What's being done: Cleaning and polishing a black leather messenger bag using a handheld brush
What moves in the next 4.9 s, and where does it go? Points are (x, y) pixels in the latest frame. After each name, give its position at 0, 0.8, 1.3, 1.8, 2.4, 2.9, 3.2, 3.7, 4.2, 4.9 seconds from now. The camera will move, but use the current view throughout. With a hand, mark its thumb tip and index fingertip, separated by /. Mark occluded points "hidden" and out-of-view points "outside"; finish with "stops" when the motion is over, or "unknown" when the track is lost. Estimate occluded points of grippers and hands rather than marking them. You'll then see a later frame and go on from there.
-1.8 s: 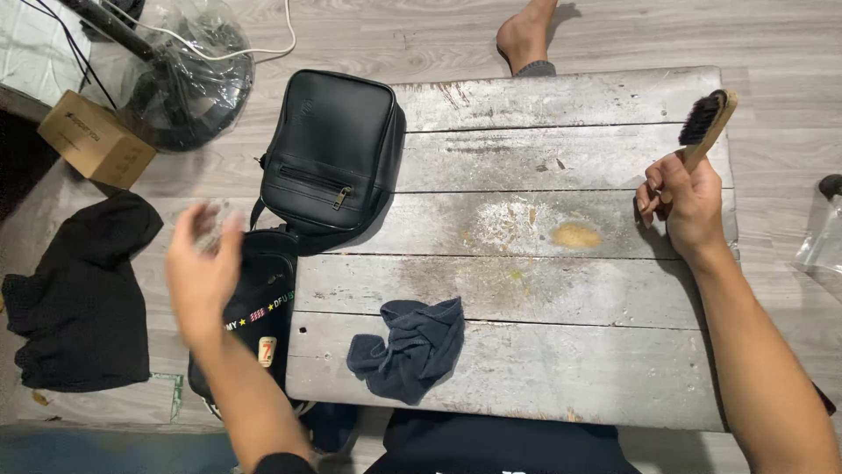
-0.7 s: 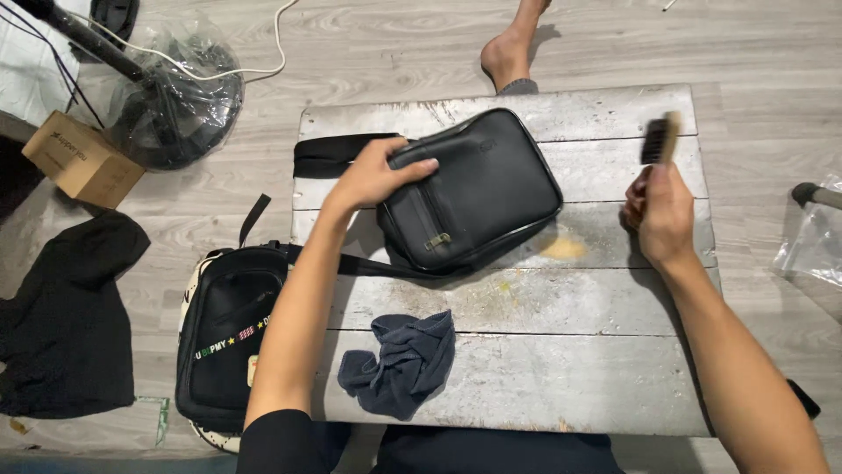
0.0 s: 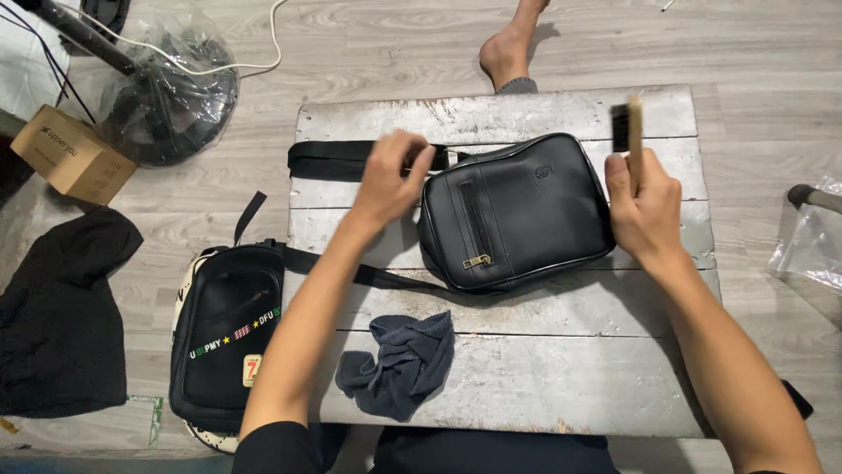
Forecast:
wooden brush with black bristles: (633, 140) (625, 151) (632, 151) (644, 154) (535, 213) (507, 240) (492, 249) (532, 209) (534, 204) (498, 241)
left hand: (434, 152)/(430, 149) (438, 176)/(444, 143) (451, 160)/(459, 147) (439, 183)/(427, 191) (436, 178)/(418, 203) (434, 178)/(420, 202) (434, 176)/(422, 201) (435, 178)/(419, 201) (436, 175)/(421, 200) (433, 171)/(422, 197)
right hand: (607, 158)/(620, 180) (568, 247)/(584, 158) (570, 231)/(592, 172) (640, 178)/(627, 192) (559, 233)/(541, 204) (544, 255)/(515, 233) (526, 271)/(508, 258) (560, 237)/(538, 209) (566, 231)/(542, 204) (540, 249)/(506, 240)

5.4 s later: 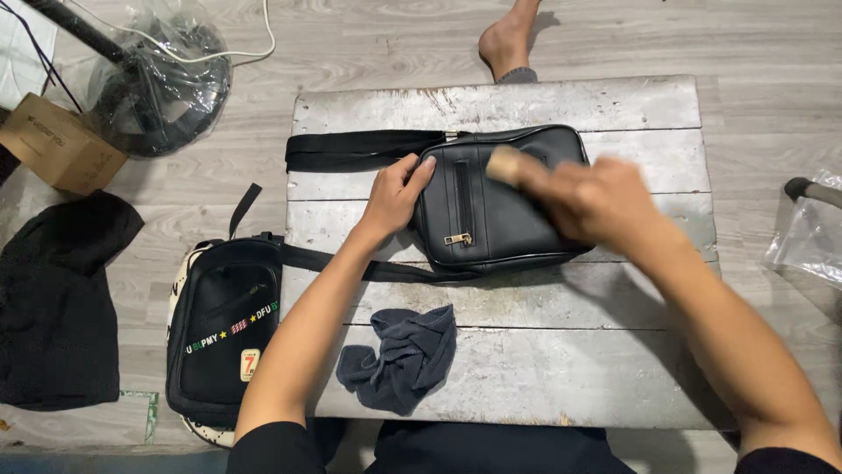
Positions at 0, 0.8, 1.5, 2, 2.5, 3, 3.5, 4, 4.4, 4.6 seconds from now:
black leather messenger bag: (505, 198) (504, 192) (504, 193) (502, 193) (502, 190) (495, 183) (493, 175) (491, 173) (512, 175) (516, 174)
wooden brush with black bristles: (514, 170) (519, 238) (504, 253) (568, 168) (506, 249) (583, 177) (532, 216) (574, 171) (565, 180) (512, 225)
left hand: (434, 164)/(422, 188) (431, 158)/(419, 185) (431, 158)/(420, 186) (431, 159)/(418, 188) (428, 155)/(417, 185) (417, 152)/(407, 183) (408, 149)/(404, 179) (408, 154)/(407, 178) (424, 174)/(425, 188) (432, 168)/(428, 190)
right hand: (544, 194)/(517, 179) (556, 260)/(534, 239) (542, 275)/(513, 254) (593, 203)/(571, 171) (546, 271)/(528, 259) (603, 211)/(590, 189) (565, 250)/(549, 229) (585, 207)/(578, 180) (584, 220)/(571, 191) (549, 254)/(528, 235)

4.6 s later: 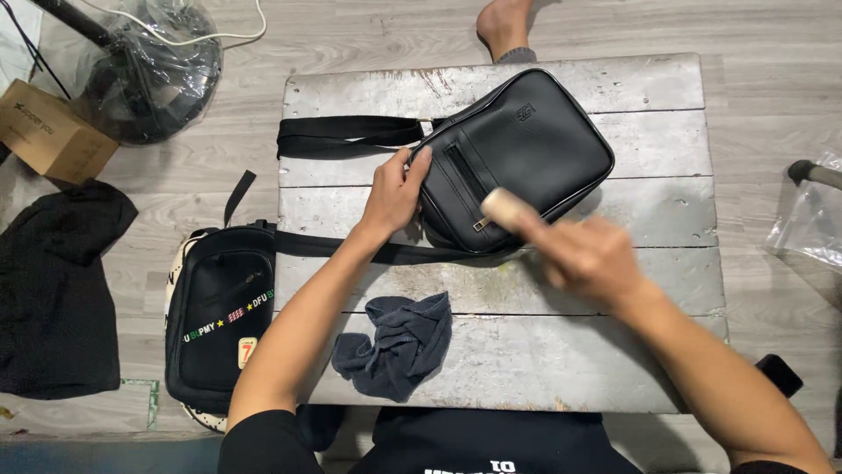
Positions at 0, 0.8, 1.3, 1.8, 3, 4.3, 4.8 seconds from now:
black leather messenger bag: (513, 161) (514, 161) (512, 162) (517, 159) (532, 170) stops
wooden brush with black bristles: (509, 213) (531, 189) (587, 133) (515, 186) (505, 138) (484, 169) (550, 119)
left hand: (427, 155)/(423, 178) (424, 152)/(425, 180) (425, 154)/(422, 185) (428, 151)/(425, 184) (440, 182)/(425, 200) (429, 176)/(421, 204) (443, 176)/(423, 202)
right hand: (547, 243)/(526, 223) (560, 220)/(544, 200) (604, 161)/(594, 130) (542, 207)/(525, 203) (528, 158)/(510, 131) (519, 181)/(494, 165) (573, 151)/(553, 119)

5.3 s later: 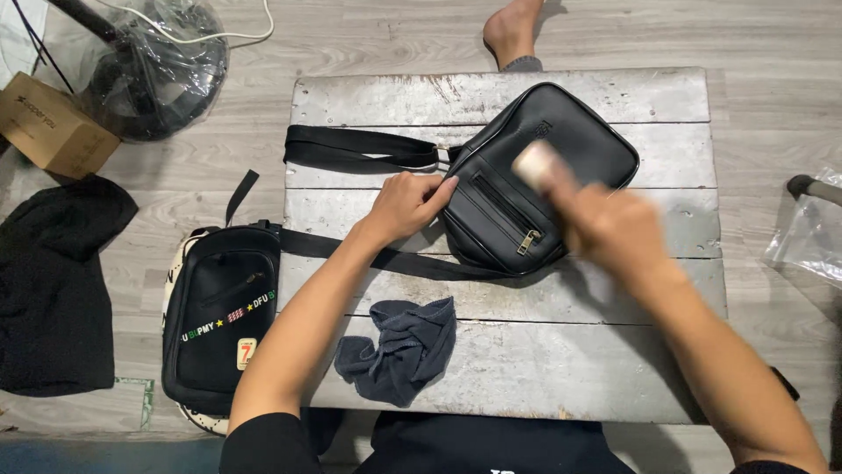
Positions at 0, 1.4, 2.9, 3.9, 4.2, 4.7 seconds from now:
black leather messenger bag: (541, 178) (537, 176) (533, 166) (532, 166) (526, 162) (520, 149)
wooden brush with black bristles: (541, 170) (533, 196) (527, 164) (542, 187) (489, 248) (505, 226)
left hand: (456, 184)/(431, 205) (450, 179)/(430, 204) (445, 163)/(430, 194) (443, 166)/(428, 196) (435, 155)/(426, 188) (427, 150)/(418, 187)
right hand: (573, 194)/(551, 165) (558, 228)/(539, 196) (544, 202)/(532, 168) (570, 221)/(553, 190) (524, 268)/(499, 250) (541, 278)/(520, 236)

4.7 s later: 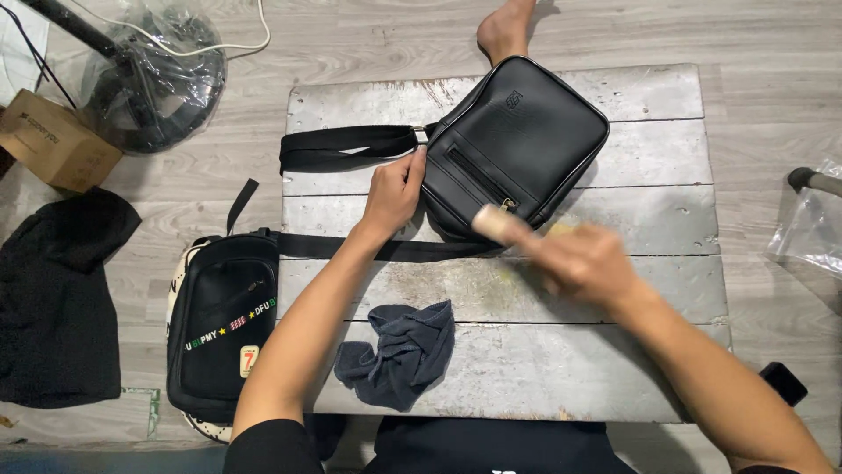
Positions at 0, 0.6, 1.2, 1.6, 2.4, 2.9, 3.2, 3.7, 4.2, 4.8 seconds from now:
black leather messenger bag: (516, 149) (514, 151) (515, 151) (523, 152) (538, 176) (538, 176) (537, 175) (538, 181) stops
wooden brush with black bristles: (501, 226) (571, 154) (491, 233) (489, 227) (486, 221) (487, 214) (465, 226) (499, 156) (571, 87) (523, 164)
left hand: (422, 152)/(414, 188) (424, 152)/(418, 186) (427, 154)/(418, 189) (439, 170)/(424, 197) (449, 186)/(430, 204) (445, 184)/(426, 207) (442, 181)/(426, 208) (448, 186)/(428, 212) stops
right hand: (538, 278)/(518, 236) (585, 188)/(574, 162) (529, 244)/(507, 221) (526, 246)/(499, 225) (525, 246)/(494, 223) (526, 232)/(493, 208) (498, 245)/(471, 227) (534, 179)/(510, 158) (587, 119)/(570, 94) (562, 182)/(538, 163)

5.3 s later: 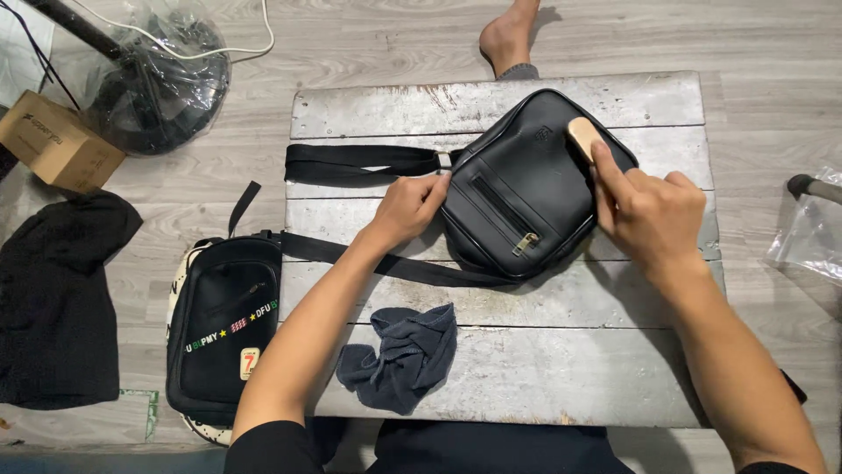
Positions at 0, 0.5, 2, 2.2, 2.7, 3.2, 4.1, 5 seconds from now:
black leather messenger bag: (537, 182) (526, 167) (521, 157) stops
wooden brush with black bristles: (589, 142) (560, 169) (484, 258) (553, 178) (599, 139) (605, 134) (588, 143) (498, 188)
left hand: (450, 179)/(433, 205) (438, 163)/(427, 195) stops
right hand: (605, 179)/(590, 147) (584, 203)/(563, 173) (526, 276)/(495, 258) (578, 202)/(574, 206) (614, 166)/(606, 139) (617, 164)/(607, 138) (600, 174)/(602, 185) (528, 207)/(502, 187)

